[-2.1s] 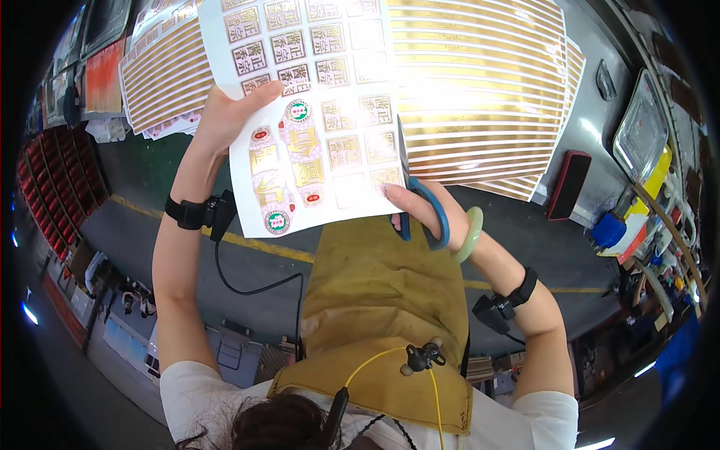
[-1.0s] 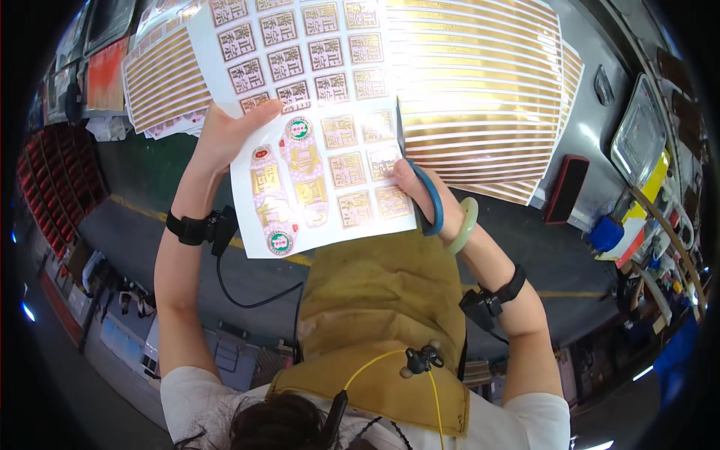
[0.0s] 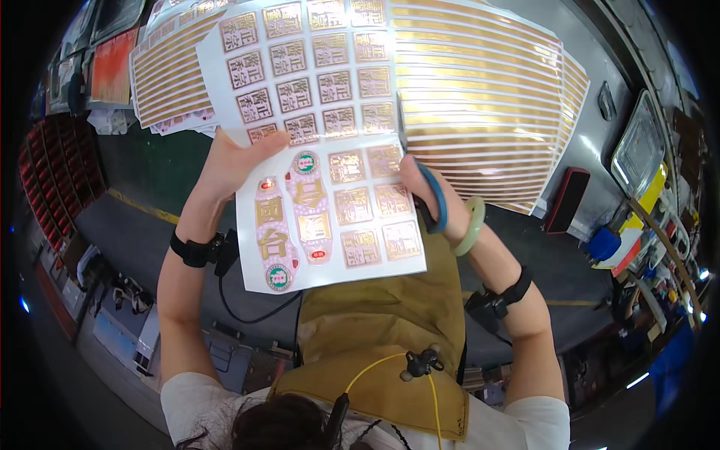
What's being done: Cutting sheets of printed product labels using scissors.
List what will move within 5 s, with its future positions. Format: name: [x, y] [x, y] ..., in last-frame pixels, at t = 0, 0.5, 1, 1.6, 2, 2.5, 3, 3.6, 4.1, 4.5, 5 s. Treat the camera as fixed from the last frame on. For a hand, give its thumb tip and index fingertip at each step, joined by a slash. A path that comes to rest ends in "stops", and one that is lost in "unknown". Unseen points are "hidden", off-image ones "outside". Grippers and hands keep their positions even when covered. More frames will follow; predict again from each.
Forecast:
blue-handled scissors: [414, 161] [396, 152] [388, 149] [393, 144] [393, 149] [402, 135] [408, 122] [410, 90] [420, 61] [436, 45] [465, 46]
sheet of square gold labels: [321, 138] [307, 144] [307, 144] [307, 149] [303, 151] [309, 160] [312, 165] [304, 163] [310, 144] [319, 124] [293, 103]
gold-striped sheet: [481, 103] [470, 104] [469, 109] [476, 111] [475, 108] [483, 108] [492, 112] [497, 118] [503, 109] [492, 118] [492, 118]
left hand: [283, 134]/[284, 113] [274, 140]/[277, 120] [275, 145]/[279, 123] [275, 153]/[281, 126] [270, 154]/[277, 125] [271, 159]/[278, 129] [273, 165]/[280, 130] [265, 164]/[275, 127] [266, 143]/[281, 106] [275, 120]/[292, 87] [261, 134]/[266, 100]
right hand: [397, 163]/[372, 168] [377, 160]/[372, 184] [376, 157]/[367, 178] [366, 162]/[365, 168] [365, 165]/[363, 163] [371, 160]/[372, 157] [371, 139]/[369, 144] [378, 101]/[371, 109] [390, 61]/[378, 82] [405, 47]/[395, 69] [443, 65]/[468, 65]

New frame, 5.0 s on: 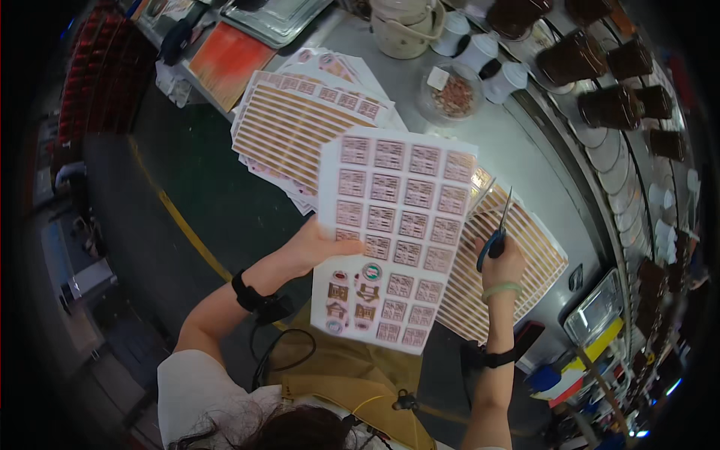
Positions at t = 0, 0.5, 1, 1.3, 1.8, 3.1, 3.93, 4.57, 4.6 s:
blue-handled scissors: [499, 231] [482, 219] [439, 206] stops
sheet of square gold labels: [390, 236] [299, 190] [314, 162] [318, 163] [318, 161] [326, 164] [320, 181] [451, 183] [468, 202]
sheet of pink oval labels: [335, 67] [335, 67] [324, 58] [327, 59] [324, 64] [321, 80] [336, 43] [419, 282] [431, 294]
left hand: [361, 246]/[370, 219] [285, 213]/[289, 198] [304, 185]/[305, 175] [307, 186]/[310, 174] [306, 182]/[310, 173] [306, 190]/[309, 179] [309, 201]/[311, 187] [354, 228]/[396, 226] [362, 238]/[403, 236]
right hand: [481, 240]/[495, 243] [471, 246]/[498, 246] [331, 58]/[326, 47] [333, 64]/[331, 53] [329, 53]/[324, 43] [329, 75]/[338, 74] [400, 14]/outside [510, 294]/[513, 284] [506, 305]/[508, 295]

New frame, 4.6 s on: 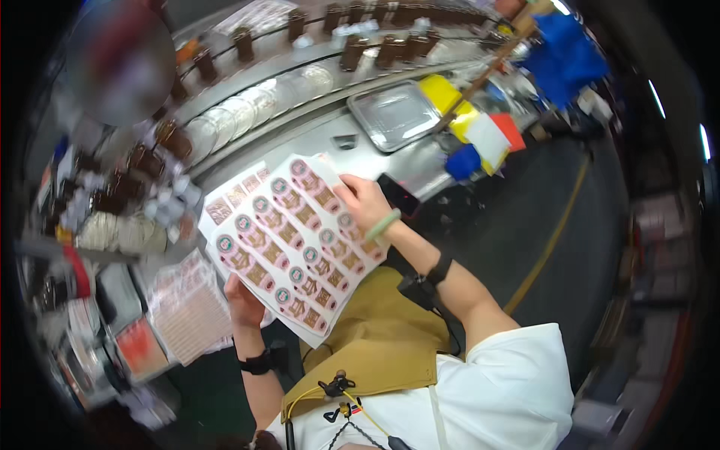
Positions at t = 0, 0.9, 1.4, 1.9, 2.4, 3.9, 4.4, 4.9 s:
blue-handled scissors: [235, 215] [235, 215] [235, 215] [235, 215] [235, 215] [235, 215] [235, 215] [165, 235]
sheet of square gold labels: [234, 196] [451, 174] hidden hidden hidden hidden hidden hidden
sheet of pink oval labels: [297, 245] [465, 138] [473, 111] [473, 111] [473, 111] [473, 111] hidden hidden
left hand: [228, 270]/[247, 247] [363, 186]/[356, 182] [442, 164]/[443, 171] [513, 210]/[522, 215] [440, 202]/[447, 185] [328, 279]/[320, 268] [231, 313]/[228, 306] [224, 268]/[211, 273]
right hand: [337, 188]/[338, 185] [480, 148]/[477, 143] [468, 143]/[467, 141] [462, 181]/[467, 182] [489, 169]/[491, 171] [507, 167]/[499, 162] [355, 326]/[358, 328] [190, 246]/[201, 241]

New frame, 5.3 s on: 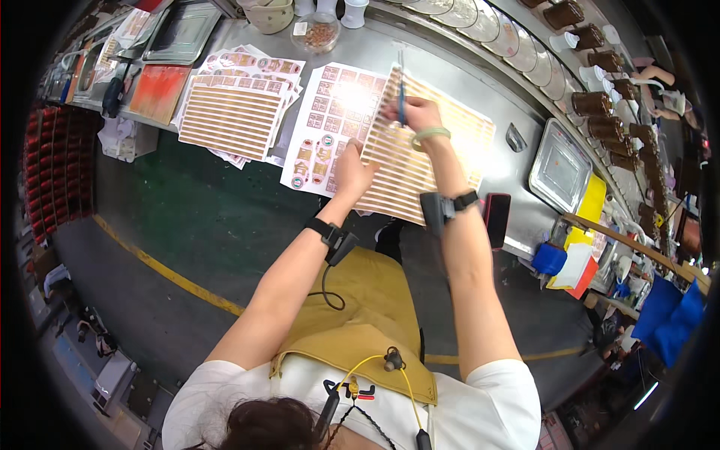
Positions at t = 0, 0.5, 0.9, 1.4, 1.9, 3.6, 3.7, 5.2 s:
blue-handled scissors: [402, 97] [458, 116] [479, 116] [565, 126] [570, 149] [402, 206] stops
gold-striped sheet: [419, 152] [416, 155] [410, 157] [445, 154] [440, 120] [381, 138] [381, 139] [373, 150]
left hand: [376, 166]/[360, 151] [373, 162]/[363, 138] [370, 166]/[360, 141] [371, 186]/[375, 156] [354, 114]/[354, 98] [330, 124]/[327, 116] [330, 124]/[328, 116] [335, 128]/[335, 117]
right hand: [393, 106]/[390, 109] [484, 110]/[439, 125] [462, 114]/[447, 117] [531, 132]/[533, 113] [535, 142]/[546, 127] [389, 226]/[396, 223] [389, 224]/[396, 222] [388, 217]/[394, 226]

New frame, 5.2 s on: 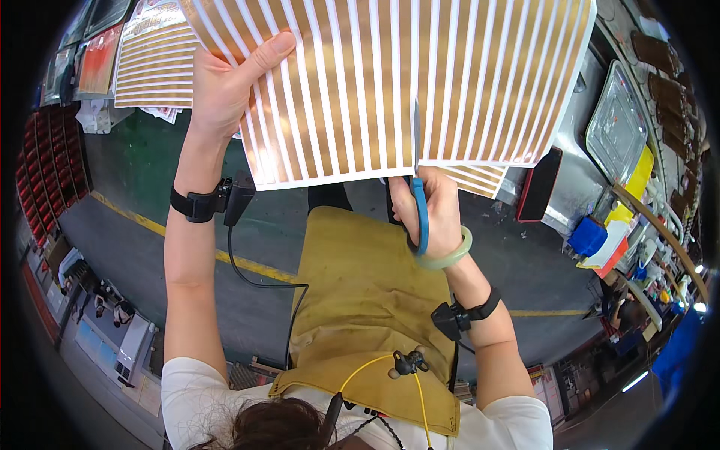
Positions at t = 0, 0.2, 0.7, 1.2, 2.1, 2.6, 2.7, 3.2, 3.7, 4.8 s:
blue-handled scissors: [416, 180] [421, 174] [405, 156] [422, 140] [403, 142] [408, 137] [406, 135] [406, 132] [405, 124] [388, 129]
gold-striped sheet: [354, 73] [349, 77] [342, 71] [331, 86] [316, 96] [323, 107] [320, 106] [317, 115] [316, 124] [296, 127]
left hand: [280, 39]/[284, 21] [277, 40]/[279, 21] [288, 39]/[287, 26] [285, 58]/[288, 46] [275, 80]/[274, 62] [286, 98]/[287, 78] [282, 97]/[281, 79] [279, 114]/[278, 92] [277, 120]/[275, 100] [253, 65]/[257, 60]
right hand: [390, 183]/[400, 198] [392, 181]/[398, 184] [381, 168]/[393, 181] [400, 163]/[400, 169] [376, 154]/[380, 161] [371, 158]/[379, 153] [370, 156]/[375, 149] [371, 147]/[385, 148] [367, 143]/[377, 140] [357, 142]/[356, 151]

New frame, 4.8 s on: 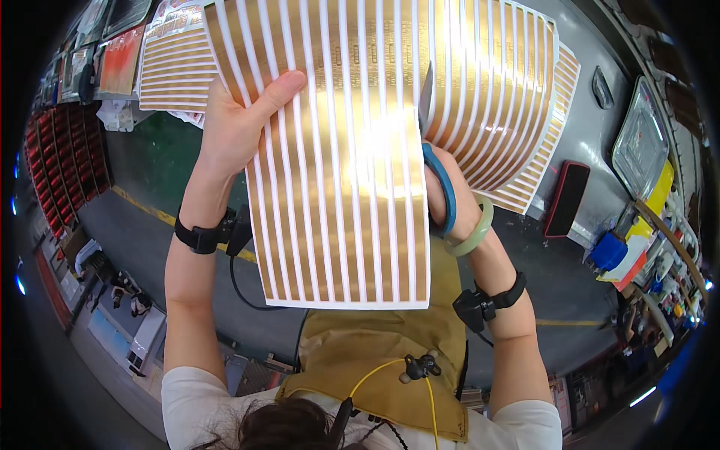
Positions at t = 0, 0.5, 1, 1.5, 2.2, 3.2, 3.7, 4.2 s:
blue-handled scissors: [426, 145] [426, 145] [426, 137] [430, 121] [442, 94] [455, 62] [488, 133] [474, 105]
gold-striped sheet: [338, 141] [339, 123] [333, 132] [331, 130] [344, 111] [344, 118] [361, 127] [391, 147]
gold-striped cut piece: hidden hidden hidden hidden hidden [500, 75] [529, 170] [546, 146]
left hand: [294, 76]/[297, 70] [305, 68]/[306, 60] [306, 80]/[306, 69] [310, 82]/[312, 69] [324, 56]/[323, 56] [326, 62]/[331, 55] [346, 99]/[344, 86] [364, 111]/[361, 97]
right hand: [397, 158]/[394, 165] [390, 161]/[402, 161] [384, 157]/[391, 153] [388, 134]/[388, 131] [399, 106]/[399, 102] [418, 64]/[416, 63] [445, 148]/[458, 144] [516, 100]/[472, 130]

